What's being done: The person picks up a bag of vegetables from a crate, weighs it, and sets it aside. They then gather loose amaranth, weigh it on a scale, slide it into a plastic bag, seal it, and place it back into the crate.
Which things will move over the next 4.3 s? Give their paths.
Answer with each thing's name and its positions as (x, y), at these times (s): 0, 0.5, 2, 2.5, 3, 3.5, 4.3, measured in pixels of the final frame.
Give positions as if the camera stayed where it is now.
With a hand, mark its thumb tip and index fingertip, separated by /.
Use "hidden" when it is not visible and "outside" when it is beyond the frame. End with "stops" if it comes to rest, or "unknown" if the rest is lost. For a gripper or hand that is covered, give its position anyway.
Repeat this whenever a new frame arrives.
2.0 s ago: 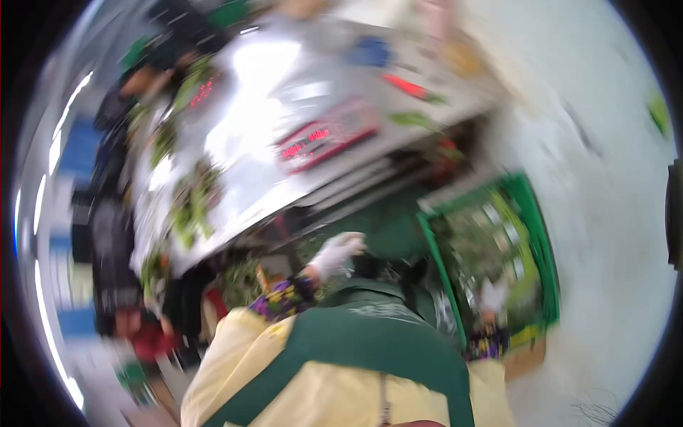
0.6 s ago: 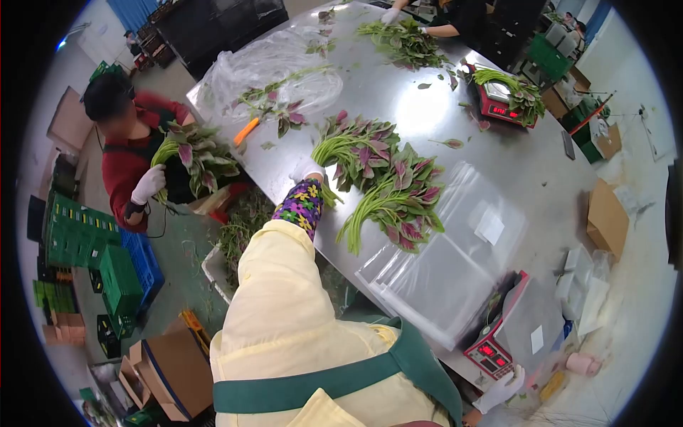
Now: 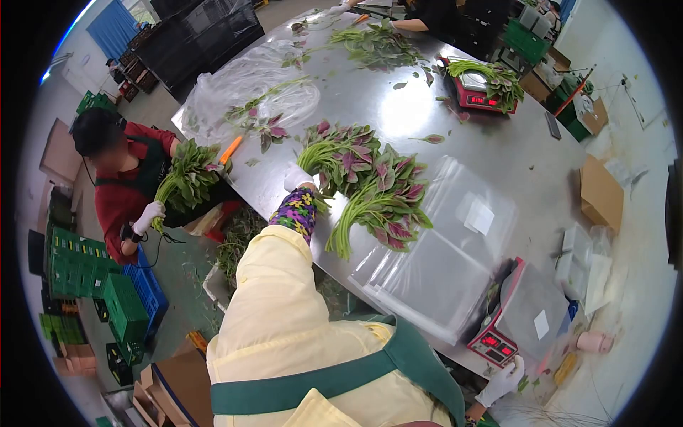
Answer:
bunch of amaranth: (333, 156) (332, 159) (237, 245) (488, 348) (513, 318) (560, 330) (547, 331)
left hand: (294, 172)/(294, 170) (305, 175)/(297, 172) (202, 194)/(204, 183) (479, 260)/(509, 252) (563, 285)/(601, 304) (537, 304)/(540, 294) (529, 286)/(528, 286)
right hand: (514, 364)/(518, 358) (508, 365)/(510, 359) (557, 321)/(559, 310) (484, 297)/(543, 235) (532, 296)/(547, 273) (576, 316)/(583, 304) (572, 322)/(577, 312)

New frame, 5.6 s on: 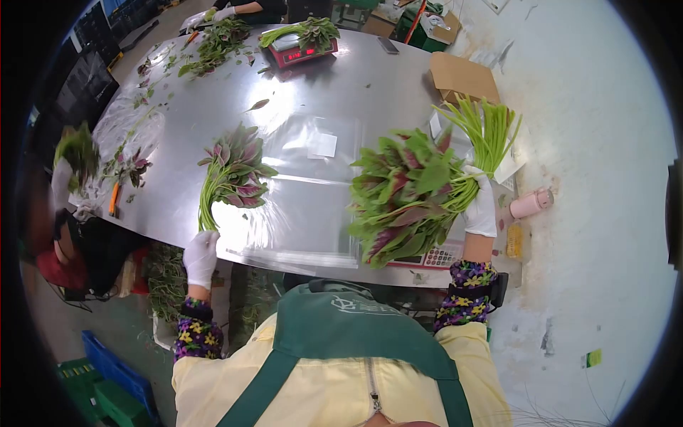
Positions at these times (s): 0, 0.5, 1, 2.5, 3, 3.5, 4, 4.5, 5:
bunch of amaranth: (429, 187) (449, 185) (455, 184) (453, 190) (462, 182) (463, 185) (458, 195) (494, 156) (437, 182)
left hand: (218, 235)/(215, 231) (246, 234)/(248, 226) (322, 213)/(325, 207) (326, 228)/(329, 230) (224, 284)/(217, 271) (227, 271)/(225, 273) (273, 258)/(268, 243) (358, 190)/(352, 184) (391, 198)/(408, 171)
right hand: (471, 170)/(468, 162) (487, 178)/(484, 170) (493, 180)/(489, 177) (489, 187)/(484, 181) (496, 184)/(490, 177) (500, 189)/(494, 183) (497, 188)/(493, 185) (470, 156)/(474, 146) (414, 198)/(413, 189)

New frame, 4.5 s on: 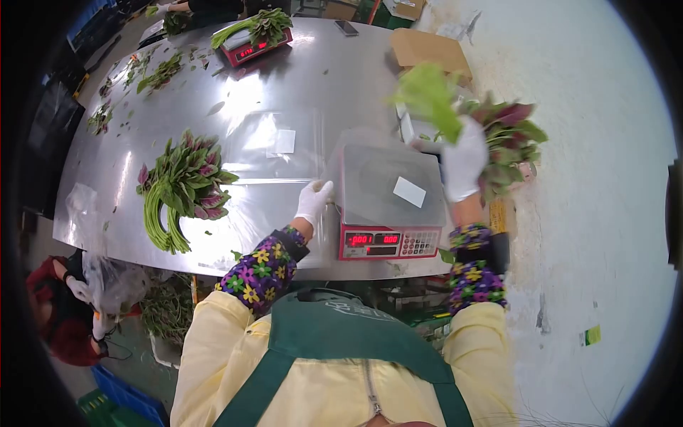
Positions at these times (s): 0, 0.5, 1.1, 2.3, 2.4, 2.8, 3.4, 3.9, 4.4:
bunch of amaranth: (480, 133) (417, 168) (421, 172) (408, 175) (408, 175) (408, 175) (417, 172) stops
left hand: (328, 186)/(321, 180) (366, 192)/(382, 159) (362, 198)/(388, 177) (292, 193)/(292, 190) (265, 203)/(264, 201) (282, 236)/(281, 231) (382, 187)/(384, 182) (373, 167)/(372, 166) (378, 169)/(375, 166)
right hand: (453, 135)/(457, 124) (392, 188)/(390, 178) (393, 189)/(391, 184) (406, 209)/(408, 193) (413, 213)/(413, 201) (417, 206)/(415, 197) (404, 204)/(403, 187) (393, 212)/(394, 191) (393, 212)/(395, 192)

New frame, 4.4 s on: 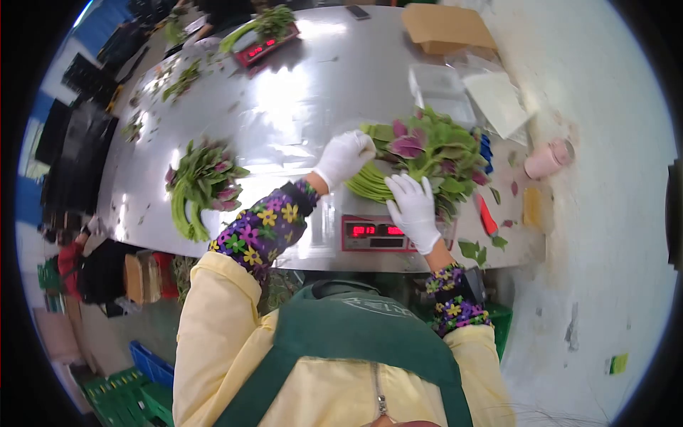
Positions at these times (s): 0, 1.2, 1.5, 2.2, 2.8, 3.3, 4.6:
bunch of amaranth: (418, 158) (402, 164) (412, 160) (402, 164) (394, 164) stops
left hand: (371, 156)/(367, 153) (380, 217)/(386, 203) (382, 203)/(385, 192) (388, 197)/(380, 187) (388, 200)/(381, 189) (386, 199)/(382, 185) (386, 200)/(387, 182)
right hand: (392, 202)/(391, 180) (396, 201)/(387, 180) (399, 196)/(392, 181) (406, 124)/(405, 124) (396, 116)/(403, 114) (401, 113)/(403, 113) (421, 111)/(419, 110)

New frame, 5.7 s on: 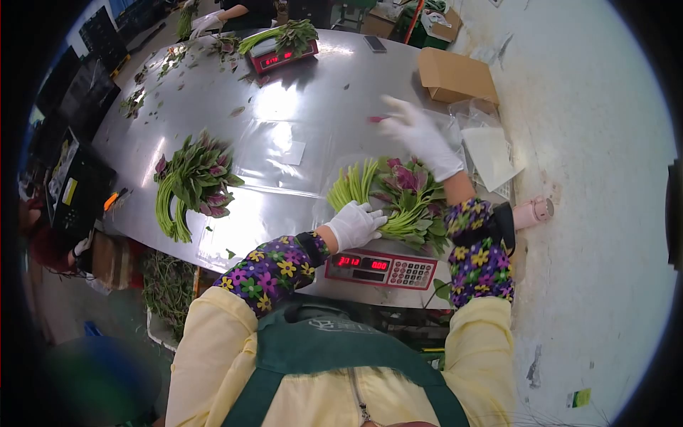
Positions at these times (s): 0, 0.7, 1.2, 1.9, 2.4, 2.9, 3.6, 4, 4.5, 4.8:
bunch of amaranth: (393, 199) (394, 199) (397, 199) (398, 205) (400, 213) (394, 209) (345, 274) (296, 304) (283, 307) (281, 302)
clear plastic wrapping sheet: (388, 205) (392, 205) (397, 204) (402, 210) (403, 220) (398, 214) (368, 308) (319, 341) (303, 346) (300, 335)
clear plastic bag with white label: (275, 190) (275, 190) (275, 190) (275, 190) (275, 190) (275, 190) (270, 205) (279, 200) (278, 201) (272, 204)
left hand: (376, 236)/(384, 217) (380, 232)/(380, 217) (386, 231)/(382, 221) (389, 231)/(379, 224) (392, 225)/(382, 218) (390, 224)/(377, 215) (256, 241)/(257, 237) (273, 249)/(272, 246) (276, 241)/(273, 239) (274, 238)/(272, 235)
right hand: (398, 127)/(392, 118) (419, 174)/(414, 171) (386, 170)/(384, 169) (410, 176)/(408, 173) (401, 237)/(398, 202) (409, 231)/(399, 199) (353, 300)/(368, 275) (299, 331)/(317, 312) (287, 331)/(301, 313) (284, 318)/(299, 302)

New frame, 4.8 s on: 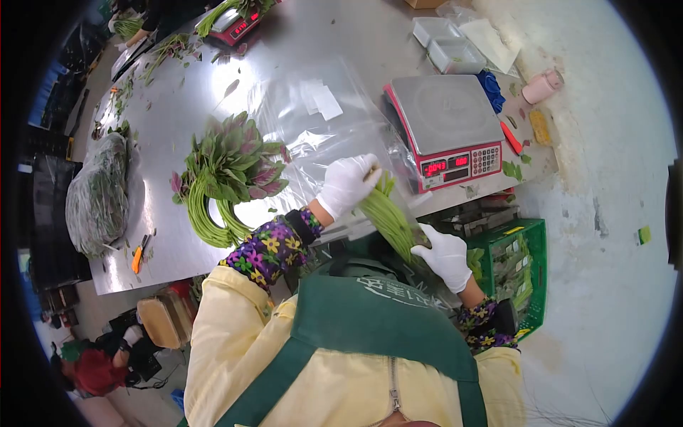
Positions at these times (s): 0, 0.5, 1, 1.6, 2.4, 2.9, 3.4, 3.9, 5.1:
bunch of amaranth: (403, 235) (394, 230) (428, 167) (400, 160) (406, 125) (370, 87) (339, 105) (339, 91) (508, 76)
clear plastic wrapping sheet: (425, 262) (418, 259) (435, 218) (399, 205) (396, 134) (352, 112) (337, 91) outside (552, 114)
clear plastic bag with white label: (336, 147) (349, 162) (403, 114) (399, 106) (381, 116) (376, 95) (342, 99) (337, 72) (374, 13)
left hand: (378, 170)/(373, 169) (430, 193)/(422, 190) (409, 155)/(369, 110) (360, 151)/(388, 149) (337, 116)/(390, 107) (317, 113)/(377, 102) (318, 122)/(273, 101) (287, 51)/(300, 48) unknown
right hand: (414, 250)/(421, 225) (402, 239)/(406, 216) (440, 177)/(434, 162) (411, 132)/(414, 126) (429, 122)/(431, 88) (394, 132)/(384, 106) (385, 10)/(391, 5) unknown

